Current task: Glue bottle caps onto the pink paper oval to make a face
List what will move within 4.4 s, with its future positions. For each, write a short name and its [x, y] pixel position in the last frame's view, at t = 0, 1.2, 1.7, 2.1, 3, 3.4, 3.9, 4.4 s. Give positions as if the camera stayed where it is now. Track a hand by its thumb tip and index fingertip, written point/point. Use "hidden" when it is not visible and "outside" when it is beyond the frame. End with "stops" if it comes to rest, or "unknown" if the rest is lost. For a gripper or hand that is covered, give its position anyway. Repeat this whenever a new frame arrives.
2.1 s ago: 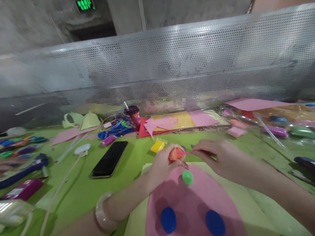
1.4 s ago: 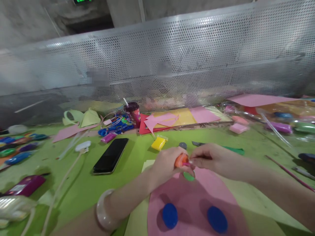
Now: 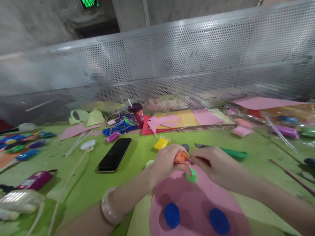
orange clay packet in clear wrapper: [181, 157] [169, 141] hidden hidden [164, 143] stops
thin pink sculpting stick: [190, 159] [194, 146] [193, 145] [194, 148] [200, 150] [204, 152] stops
piece of orange clay: hidden [186, 144] [184, 144] [173, 141] [188, 151] [191, 144] [190, 148] [187, 144]
left hand: [191, 163]/[185, 157] [180, 142]/[169, 132] [183, 152]/[174, 128] [178, 141]/[179, 136] [189, 150]/[192, 151] [188, 147]/[186, 151] [191, 152]/[194, 150] [183, 141]/[186, 146]
right hand: [192, 155]/[198, 169] [195, 143]/[198, 152] [192, 144]/[195, 153] [194, 146]/[196, 156] [190, 151]/[184, 148] [199, 137]/[197, 140] [192, 146]/[187, 141] [204, 129]/[203, 125]

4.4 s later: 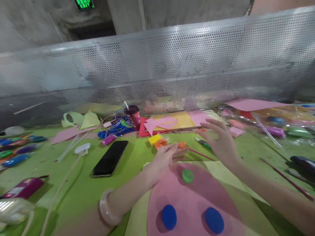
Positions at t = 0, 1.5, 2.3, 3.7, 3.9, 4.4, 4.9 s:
orange clay packet in clear wrapper: [161, 144] [161, 144] [161, 144] [161, 144] [161, 144] [168, 143] [172, 151]
thin pink sculpting stick: [201, 154] [201, 154] [201, 154] [201, 154] [200, 148] [195, 146] [189, 150]
piece of orange clay: [183, 145] [184, 152] [183, 154] hidden hidden [157, 135] hidden
left hand: [179, 142]/[182, 146] [185, 149]/[189, 151] [185, 148]/[193, 154] [163, 139]/[161, 135] [165, 147]/[162, 139] [171, 145]/[171, 137] [175, 158]/[175, 145]
right hand: [199, 130]/[198, 126] [185, 151]/[182, 145] [181, 157]/[179, 144] [203, 155]/[199, 155] [203, 150]/[198, 150] [192, 146]/[187, 150] [190, 153]/[184, 152]

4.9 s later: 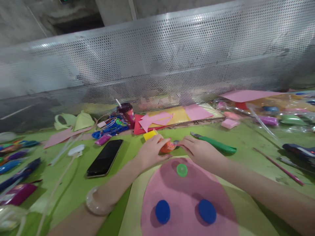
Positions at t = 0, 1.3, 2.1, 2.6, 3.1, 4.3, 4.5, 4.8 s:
left hand: [170, 153]/[170, 140] [170, 152]/[170, 141] [170, 150]/[172, 144] [171, 155]/[172, 145] [172, 155]/[173, 147] [168, 148]/[170, 143] [167, 147]/[169, 144] [170, 150]/[170, 144]
right hand: [184, 147]/[179, 147] [186, 147]/[183, 149] [190, 150]/[182, 150] [191, 156]/[184, 157] unknown

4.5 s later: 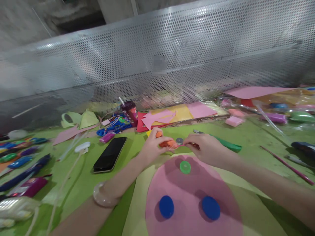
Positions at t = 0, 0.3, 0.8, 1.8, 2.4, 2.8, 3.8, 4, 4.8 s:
orange clay packet in clear wrapper: [169, 144] [170, 145] [171, 149] [163, 139] hidden hidden hidden hidden [156, 143]
thin pink sculpting stick: [185, 144] [182, 145] [183, 151] [186, 144] [188, 138] [188, 140] [192, 133] [193, 142] hidden
piece of orange clay: [159, 134] [160, 135] [163, 137] [154, 131] [171, 134] [173, 136] [169, 138] [177, 140] [187, 145]
left hand: [170, 145]/[172, 142] [173, 148]/[173, 141] [173, 149]/[174, 145] [167, 142]/[165, 136] [166, 129]/[172, 126] [177, 135]/[177, 133] [172, 135]/[171, 135] [176, 134]/[179, 136] [184, 140]/[183, 142]
right hand: [190, 143]/[182, 148] [188, 143]/[179, 148] [187, 149]/[179, 154] [187, 143]/[184, 147] [188, 137]/[180, 136] [189, 139]/[181, 140] [196, 133]/[192, 136] [182, 144]/[179, 130] [184, 143]/[180, 147]

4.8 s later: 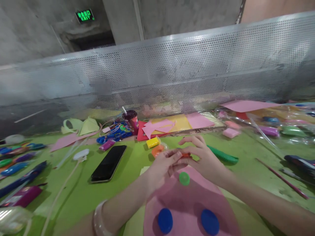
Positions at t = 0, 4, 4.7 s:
piece of orange clay: [185, 155] [181, 157] [181, 143]
left hand: [183, 150]/[182, 152] [162, 138]/[181, 137] [166, 130]/[176, 129]
right hand: [182, 153]/[178, 156] [173, 114]/[167, 111] [184, 146]/[179, 144]

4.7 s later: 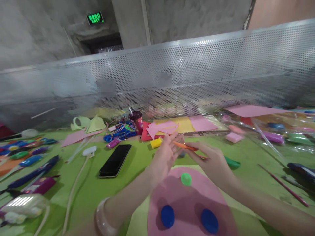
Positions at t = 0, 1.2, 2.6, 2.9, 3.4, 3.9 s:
piece of orange clay: [185, 146] [183, 164] [185, 168] [190, 170] [188, 173] [187, 173]
left hand: [171, 133]/[180, 132] [181, 160]/[177, 158] [189, 170]/[185, 167] [188, 171]/[184, 168] [184, 169]/[182, 168] [185, 177]/[183, 169]
right hand: [188, 149]/[183, 147] [191, 171]/[184, 161] [190, 171]/[187, 173] [190, 175]/[187, 170] [191, 175]/[185, 175] [190, 176]/[184, 176]

